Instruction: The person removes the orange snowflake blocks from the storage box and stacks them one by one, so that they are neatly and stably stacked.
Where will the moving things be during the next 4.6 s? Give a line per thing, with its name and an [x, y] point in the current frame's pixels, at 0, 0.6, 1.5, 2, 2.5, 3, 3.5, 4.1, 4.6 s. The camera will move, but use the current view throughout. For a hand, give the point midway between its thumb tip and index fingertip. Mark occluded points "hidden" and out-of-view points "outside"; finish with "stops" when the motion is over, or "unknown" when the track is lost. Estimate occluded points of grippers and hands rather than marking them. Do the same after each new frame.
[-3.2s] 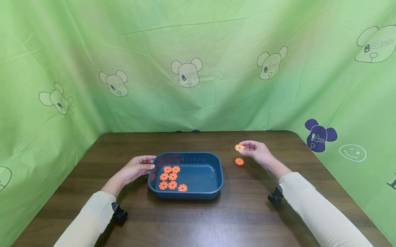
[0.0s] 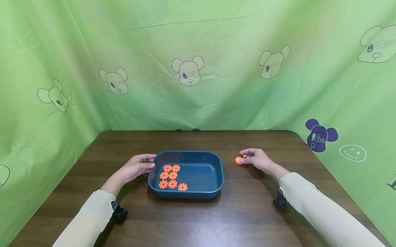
right hand: [250, 157] [242, 147] [210, 156] [196, 170] [191, 179] [191, 185] [192, 186] stops

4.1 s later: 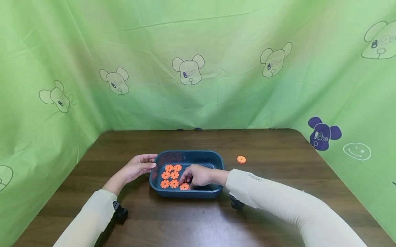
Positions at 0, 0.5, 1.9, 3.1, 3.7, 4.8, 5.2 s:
orange snowflake block: [184, 187] [185, 186] [187, 182] [202, 158] [219, 150] [238, 151] [242, 154]
right hand: [195, 186] [196, 186] [196, 183] [213, 159] [229, 151] [249, 152] [253, 155]

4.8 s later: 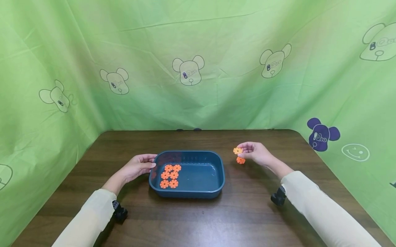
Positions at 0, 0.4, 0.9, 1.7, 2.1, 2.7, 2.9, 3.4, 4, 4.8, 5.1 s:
orange snowflake block: [238, 151] [242, 155] [241, 157] stops
right hand: [249, 152] [252, 156] [253, 158] [251, 159] [251, 160] [251, 160] [251, 160] [252, 155] [242, 149] [211, 155] [199, 163]

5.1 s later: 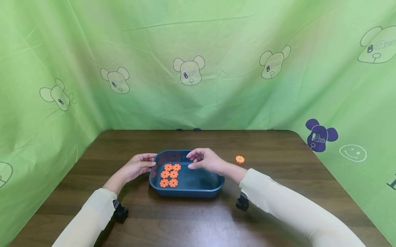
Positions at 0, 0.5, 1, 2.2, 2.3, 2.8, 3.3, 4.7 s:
right hand: [199, 162] [187, 173] [184, 181] [183, 183] [183, 184] [184, 184] [185, 184] [189, 178]

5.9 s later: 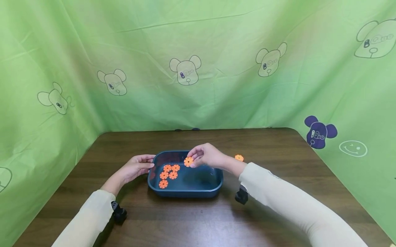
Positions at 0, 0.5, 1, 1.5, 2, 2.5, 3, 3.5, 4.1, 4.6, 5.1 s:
orange snowflake block: [189, 162] [203, 149] [220, 144] [232, 144] [239, 150] [239, 154] [239, 156] stops
right hand: [200, 162] [215, 150] [233, 144] [244, 145] [252, 151] [251, 154] [251, 156] [251, 157] [252, 157] [251, 157] [250, 149]

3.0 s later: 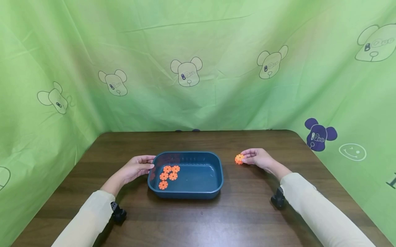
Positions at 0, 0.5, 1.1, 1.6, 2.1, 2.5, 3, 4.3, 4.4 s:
right hand: [252, 158] [252, 159] [252, 159] [252, 159] [250, 151] [238, 147] [216, 149] [182, 175] [183, 176]

